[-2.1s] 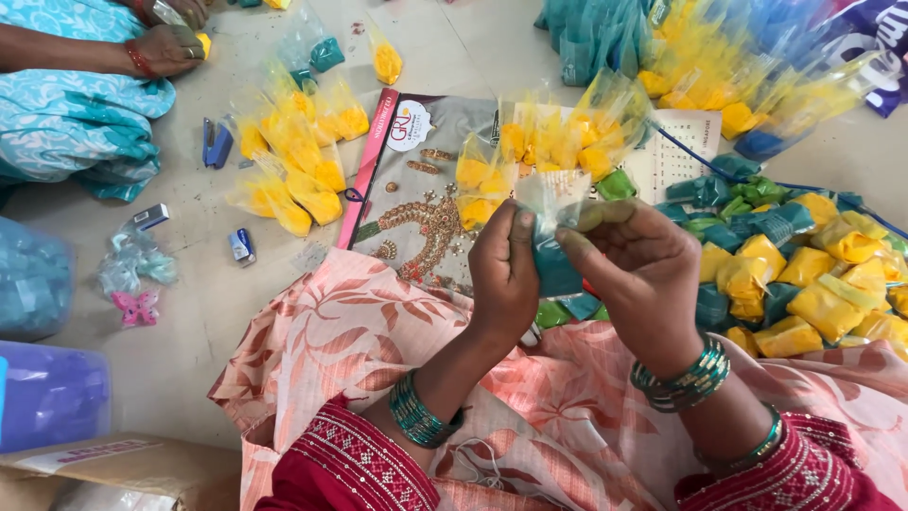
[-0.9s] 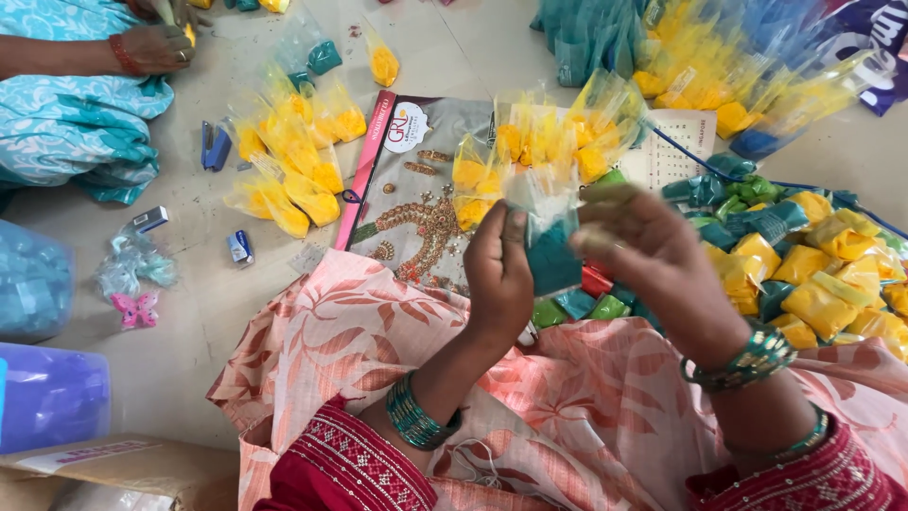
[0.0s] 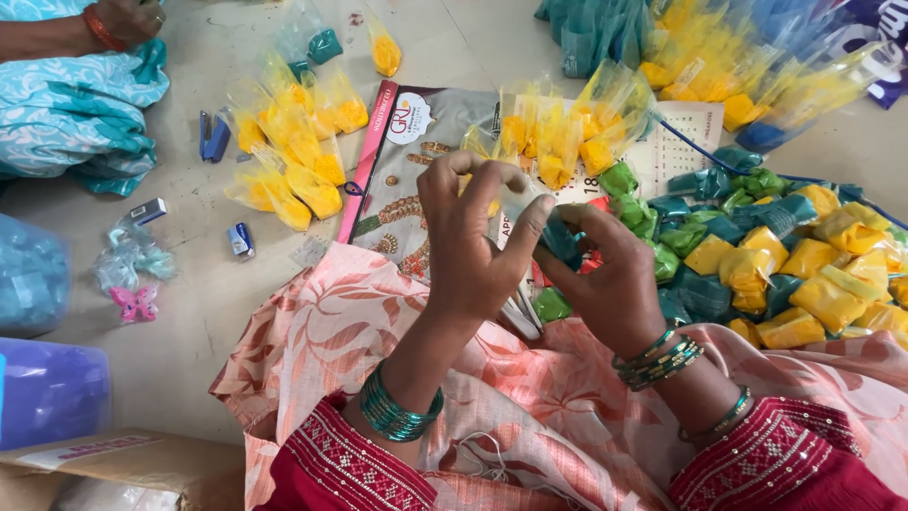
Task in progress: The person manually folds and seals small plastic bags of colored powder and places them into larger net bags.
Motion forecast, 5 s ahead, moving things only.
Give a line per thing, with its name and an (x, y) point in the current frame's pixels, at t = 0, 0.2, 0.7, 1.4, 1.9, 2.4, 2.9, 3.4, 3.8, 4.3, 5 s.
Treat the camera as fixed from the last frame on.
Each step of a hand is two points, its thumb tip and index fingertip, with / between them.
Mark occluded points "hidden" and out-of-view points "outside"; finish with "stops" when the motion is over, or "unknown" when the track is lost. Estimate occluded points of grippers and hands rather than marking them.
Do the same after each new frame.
small plastic bag of teal powder: (559, 238) (562, 240) (545, 257) (567, 218) (517, 218) (522, 223) (537, 228) (555, 241) (560, 242) (557, 240) (569, 262)
left hand: (547, 201)/(523, 186) (545, 205)/(528, 195) (539, 206)/(526, 209) (551, 214)/(554, 213) (485, 189)/(495, 199) (494, 197)/(505, 212) (517, 201)/(531, 211) (538, 209)/(551, 217) (548, 213)/(557, 220) (542, 213)/(551, 220) (568, 236)/(573, 237)
right hand: (539, 253)/(555, 216) (542, 253)/(556, 215) (521, 274)/(539, 247) (558, 244)/(564, 205) (529, 256)/(550, 229) (532, 250)/(541, 234) (557, 230)/(563, 218) (572, 221)/(583, 198) (570, 219)/(603, 199) (587, 209)/(592, 190) (604, 240)/(617, 215)

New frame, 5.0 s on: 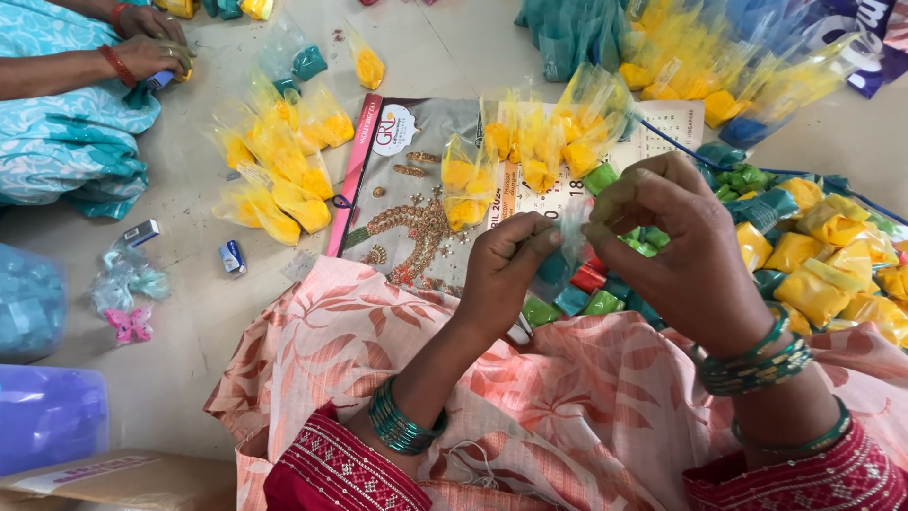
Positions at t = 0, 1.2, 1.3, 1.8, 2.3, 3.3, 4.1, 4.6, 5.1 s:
small plastic bag of teal powder: (556, 264) (543, 250) (547, 254) (548, 269) (537, 270) (534, 268) (538, 267) (506, 243) (510, 264)
left hand: (555, 238)/(560, 238) (527, 211)/(539, 217) (534, 215)/(546, 218) (541, 220)/(546, 207) (521, 218)/(533, 220) (532, 214)/(540, 215) (538, 229)/(542, 215) (502, 208)/(498, 187) (478, 208)/(468, 182)
right hand: (588, 241)/(599, 216) (566, 227)/(562, 216) (572, 221)/(565, 214) (567, 220)/(569, 209) (579, 217)/(558, 217) (556, 219)/(550, 208) (570, 236)/(553, 224) (526, 212)/(518, 207) (522, 241)/(523, 239)

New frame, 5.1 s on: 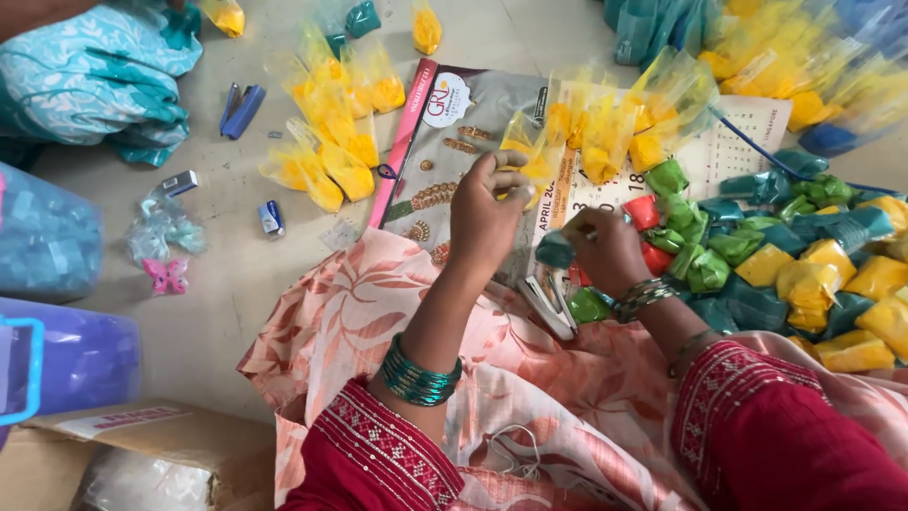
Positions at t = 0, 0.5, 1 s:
small plastic bag of teal powder: (555, 251) (578, 226) (571, 223)
right hand: (570, 229)/(571, 227) (590, 223)/(591, 223) (590, 218)/(592, 220)

